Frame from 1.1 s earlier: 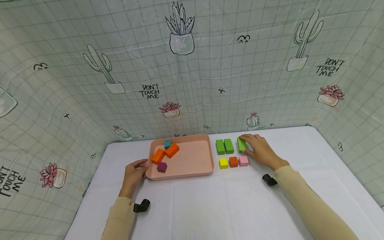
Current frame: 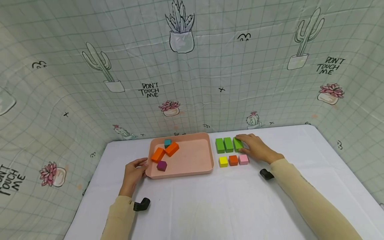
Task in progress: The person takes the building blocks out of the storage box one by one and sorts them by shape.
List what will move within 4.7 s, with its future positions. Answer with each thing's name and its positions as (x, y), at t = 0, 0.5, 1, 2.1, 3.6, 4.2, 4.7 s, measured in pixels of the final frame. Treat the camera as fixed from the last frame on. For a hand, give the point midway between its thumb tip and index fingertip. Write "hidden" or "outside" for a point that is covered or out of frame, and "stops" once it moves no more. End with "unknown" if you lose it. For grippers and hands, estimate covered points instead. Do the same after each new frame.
orange rectangular block: (172, 149) (172, 149) (172, 149) (172, 149) (170, 150) (174, 154) (179, 153)
right hand: (238, 143) (224, 142) (200, 149) (177, 149) (171, 151) (174, 153) (179, 152)

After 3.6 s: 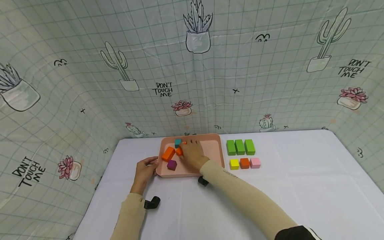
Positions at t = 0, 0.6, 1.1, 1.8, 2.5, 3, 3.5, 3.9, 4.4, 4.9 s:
orange rectangular block: (181, 150) (184, 154) (190, 153) (211, 150) (238, 146) (257, 145) (263, 145) (261, 147) stops
right hand: (182, 151) (185, 152) (189, 152) (212, 149) (238, 146) (256, 145) (263, 145) (261, 146) stops

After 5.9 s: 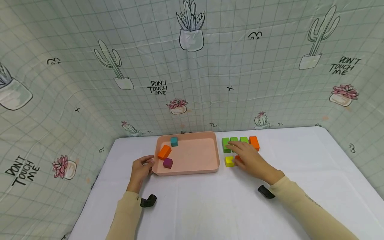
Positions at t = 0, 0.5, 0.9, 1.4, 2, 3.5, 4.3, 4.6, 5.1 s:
purple cube: (168, 163) (168, 163) (168, 163) (168, 163) (168, 163) (198, 155) (238, 153) (253, 153) (264, 158)
right hand: (230, 152) (204, 159) (188, 162) (178, 161) (170, 161) (199, 154) (239, 153) (254, 153) (264, 157)

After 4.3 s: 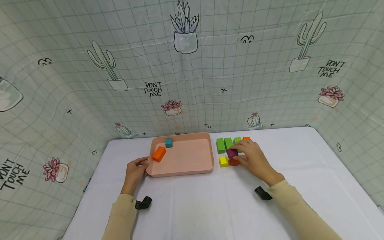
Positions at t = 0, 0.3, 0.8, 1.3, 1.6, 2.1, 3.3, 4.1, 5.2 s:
purple cube: (232, 153) (246, 153) (257, 158) stops
right hand: (233, 153) (247, 153) (257, 156) (254, 159) (254, 158) (254, 158) (252, 157) (212, 154) (170, 153)

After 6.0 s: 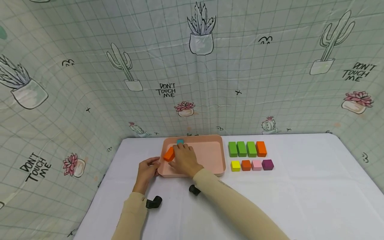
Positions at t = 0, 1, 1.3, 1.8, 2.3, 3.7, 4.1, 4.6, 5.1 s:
orange rectangular block: (170, 154) (170, 154) (174, 156) (182, 157) (197, 154) (278, 143) (278, 146) (277, 149) (275, 149)
right hand: (174, 155) (173, 153) (177, 155) (183, 156) (199, 154) (279, 144) (279, 146) (278, 148) (276, 148)

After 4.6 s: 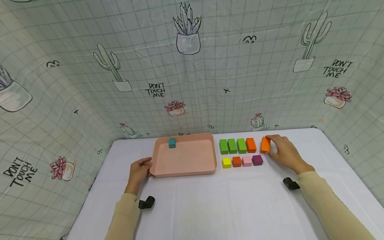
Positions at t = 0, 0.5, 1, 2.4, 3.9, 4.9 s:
right hand: (267, 144) (264, 144) (263, 144) (260, 143) (211, 147) (184, 147)

